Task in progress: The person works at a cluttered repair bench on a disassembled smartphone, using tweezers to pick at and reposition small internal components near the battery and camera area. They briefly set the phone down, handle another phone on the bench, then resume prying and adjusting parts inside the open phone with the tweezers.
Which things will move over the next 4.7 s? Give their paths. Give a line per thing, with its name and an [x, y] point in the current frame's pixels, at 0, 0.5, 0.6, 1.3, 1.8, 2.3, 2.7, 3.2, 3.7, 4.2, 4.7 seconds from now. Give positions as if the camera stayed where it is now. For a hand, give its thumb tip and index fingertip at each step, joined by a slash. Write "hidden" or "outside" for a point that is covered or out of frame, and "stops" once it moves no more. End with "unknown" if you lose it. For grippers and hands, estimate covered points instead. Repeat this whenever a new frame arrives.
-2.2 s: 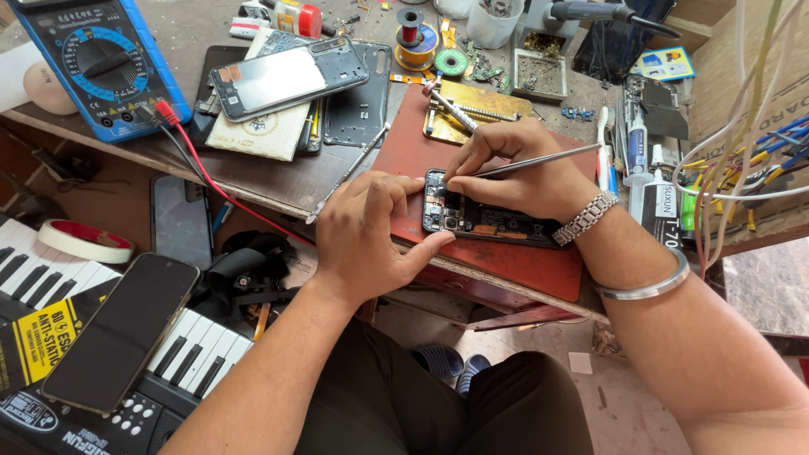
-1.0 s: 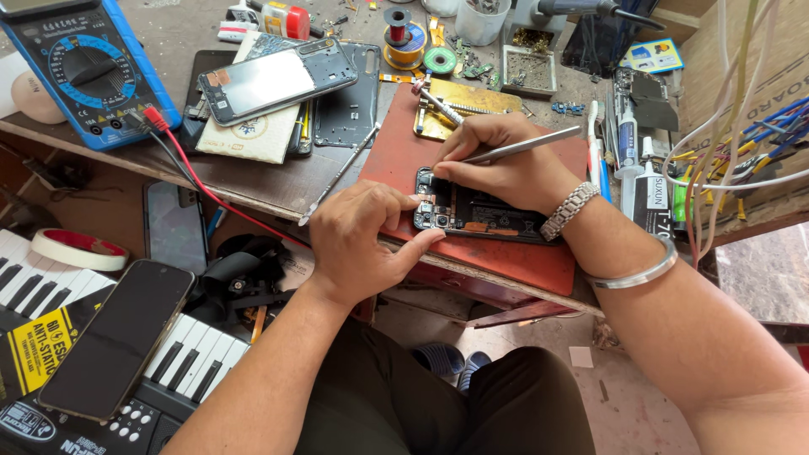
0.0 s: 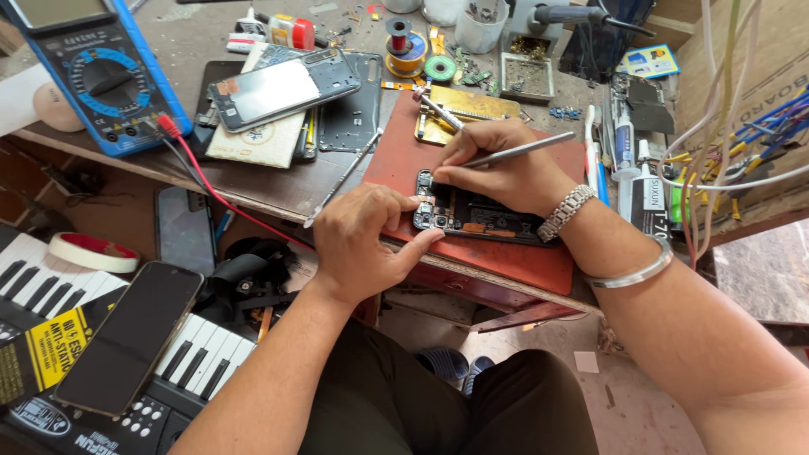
left hand: [438, 229]/[392, 221] [439, 229]/[393, 221] [439, 230]/[393, 222] [438, 230]/[398, 218] [439, 231]/[398, 219] [439, 229]/[397, 220] [438, 230]/[402, 215] [438, 230]/[399, 218] [439, 230]/[396, 218] [444, 230]/[394, 200] [443, 231]/[390, 200]
right hand: [441, 177]/[448, 173] [438, 173]/[448, 169] [438, 173]/[449, 169] [439, 182]/[449, 178] [438, 174]/[450, 171] [439, 170]/[454, 168] [441, 170]/[454, 168] [440, 175]/[450, 171] [438, 180]/[448, 175] [439, 183]/[450, 179] [446, 166]/[458, 159]

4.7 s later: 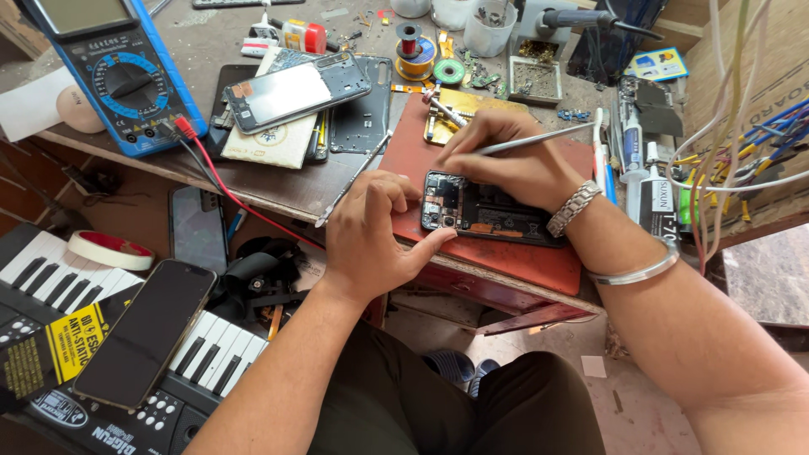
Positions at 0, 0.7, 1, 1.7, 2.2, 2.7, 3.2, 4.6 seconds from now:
disassembled smartphone with exposed board: [490, 211] [492, 210] [492, 209] [505, 181] [530, 180] [466, 191] [462, 207] [459, 214]
metal tweezers: [527, 142] [550, 148] [539, 182] [544, 224] [564, 222] [524, 278] [649, 330] [585, 267]
left hand: [452, 232]/[400, 201] [446, 230]/[400, 208] [447, 226]/[401, 205] [454, 222]/[405, 193] [461, 223]/[416, 193] [518, 229]/[454, 167] [475, 252]/[469, 168] [461, 248]/[436, 193]
right hand: [454, 168]/[467, 161] [491, 106]/[484, 108] [477, 173]/[498, 154] [545, 195]/[555, 181] [537, 202]/[588, 188] [488, 236]/[510, 241] [621, 260]/[584, 260] [531, 227]/[540, 231]

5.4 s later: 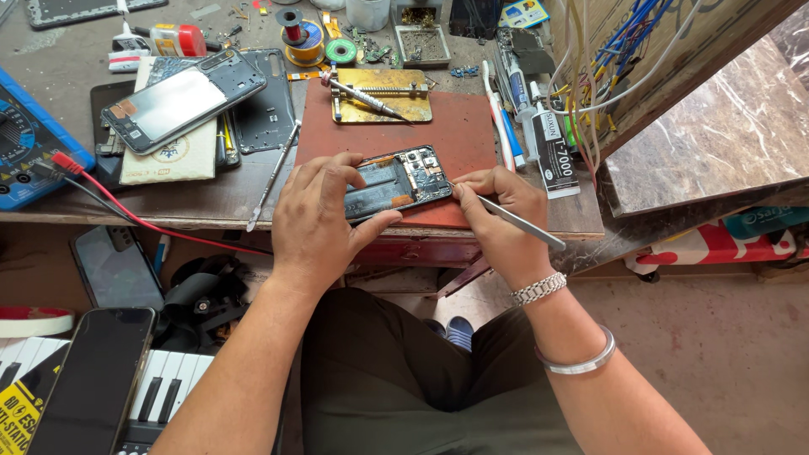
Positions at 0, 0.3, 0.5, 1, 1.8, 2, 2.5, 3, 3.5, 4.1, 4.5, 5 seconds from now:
metal tweezers: [513, 219] [511, 212] [514, 224] [495, 230] [501, 226] [495, 203] [499, 212] [503, 181] [507, 186] [490, 175] [495, 171] [502, 176]
left hand: [396, 214]/[356, 169] [396, 215]/[353, 176] [396, 214]/[355, 173] [396, 214]/[353, 177] [397, 214]/[349, 190] [396, 215]/[349, 190] [397, 213]/[352, 184] [396, 214]/[350, 187] [396, 214]/[353, 174] [397, 216]/[349, 200] stops
right hand: [459, 185]/[465, 192] [459, 182]/[461, 185] [460, 188]/[465, 192] [455, 188]/[461, 192] [456, 185]/[461, 189] [452, 174]/[458, 182] [452, 173]/[456, 180] [452, 167]/[459, 172] [452, 166]/[460, 172] [446, 157]/[451, 164] stops

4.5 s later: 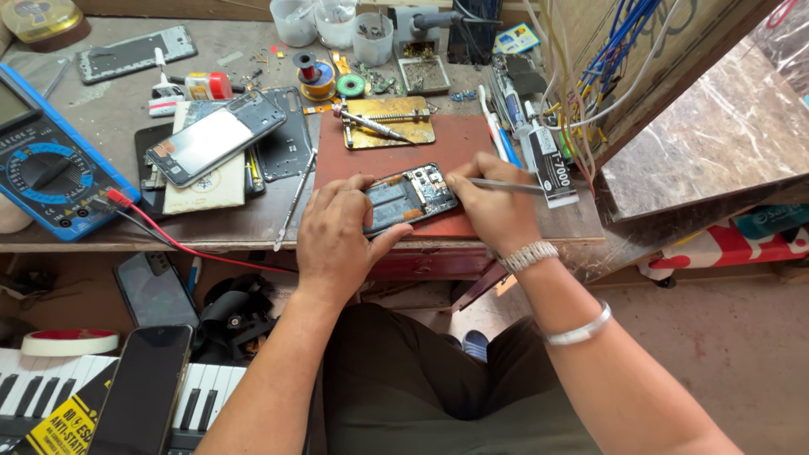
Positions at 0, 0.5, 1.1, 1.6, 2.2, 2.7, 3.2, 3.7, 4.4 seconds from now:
metal tweezers: [498, 185] [505, 189] [520, 178] [542, 277] [514, 280] [507, 285] [522, 308] [533, 306] [511, 282]
left hand: [408, 230]/[363, 218] [407, 228]/[363, 220] [405, 225]/[363, 221] [404, 223]/[386, 209] [444, 259]/[445, 249] [429, 256]/[428, 254] [419, 255]/[417, 253] [446, 267]/[444, 252] [436, 264]/[435, 257]
right hand: [450, 174]/[458, 182] [452, 178]/[460, 185] [474, 151]/[482, 150] [485, 246]/[496, 241] [461, 263]/[467, 252] [457, 273]/[468, 263] [469, 277]/[482, 278] [502, 263]/[476, 260] [507, 248]/[462, 262]

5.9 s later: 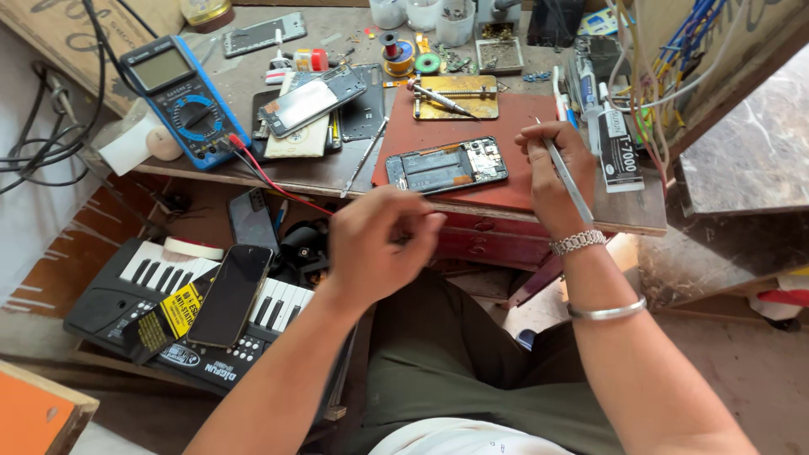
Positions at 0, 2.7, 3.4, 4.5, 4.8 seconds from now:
metal tweezers: [565, 177] [538, 187] [567, 170] stops
intact black-screen smartphone: [230, 296] hidden [246, 274] [260, 243] [263, 244]
left hand: [430, 215]/[414, 212] [296, 225]/[277, 221] [237, 298]/[213, 289] [272, 265]/[232, 282] [274, 267]/[232, 281]
right hand: [535, 139]/[530, 134] [512, 157]/[511, 151] [528, 149]/[530, 146] stops

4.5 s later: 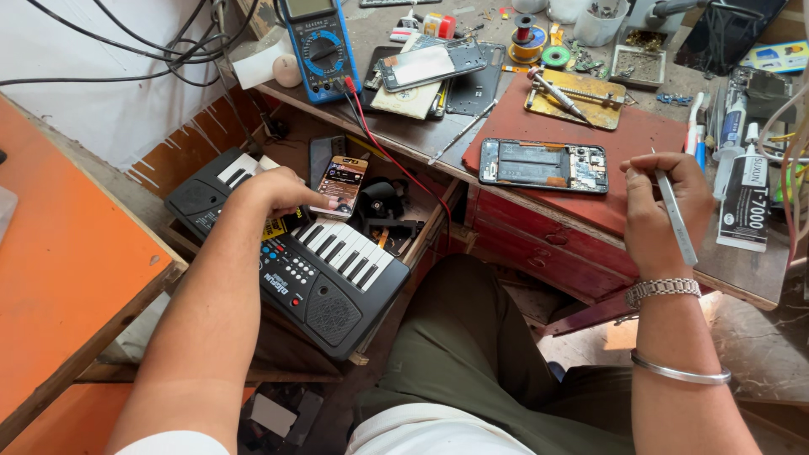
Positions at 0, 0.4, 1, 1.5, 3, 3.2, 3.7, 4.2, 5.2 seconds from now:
left hand: [343, 209]/[304, 213] [344, 211]/[305, 212] [327, 171]/[313, 167] [338, 160]/[340, 142] [322, 181]/[329, 177] [317, 196]/[323, 195] [321, 204]/[325, 201] [323, 198]/[329, 170] [307, 194]/[324, 182]

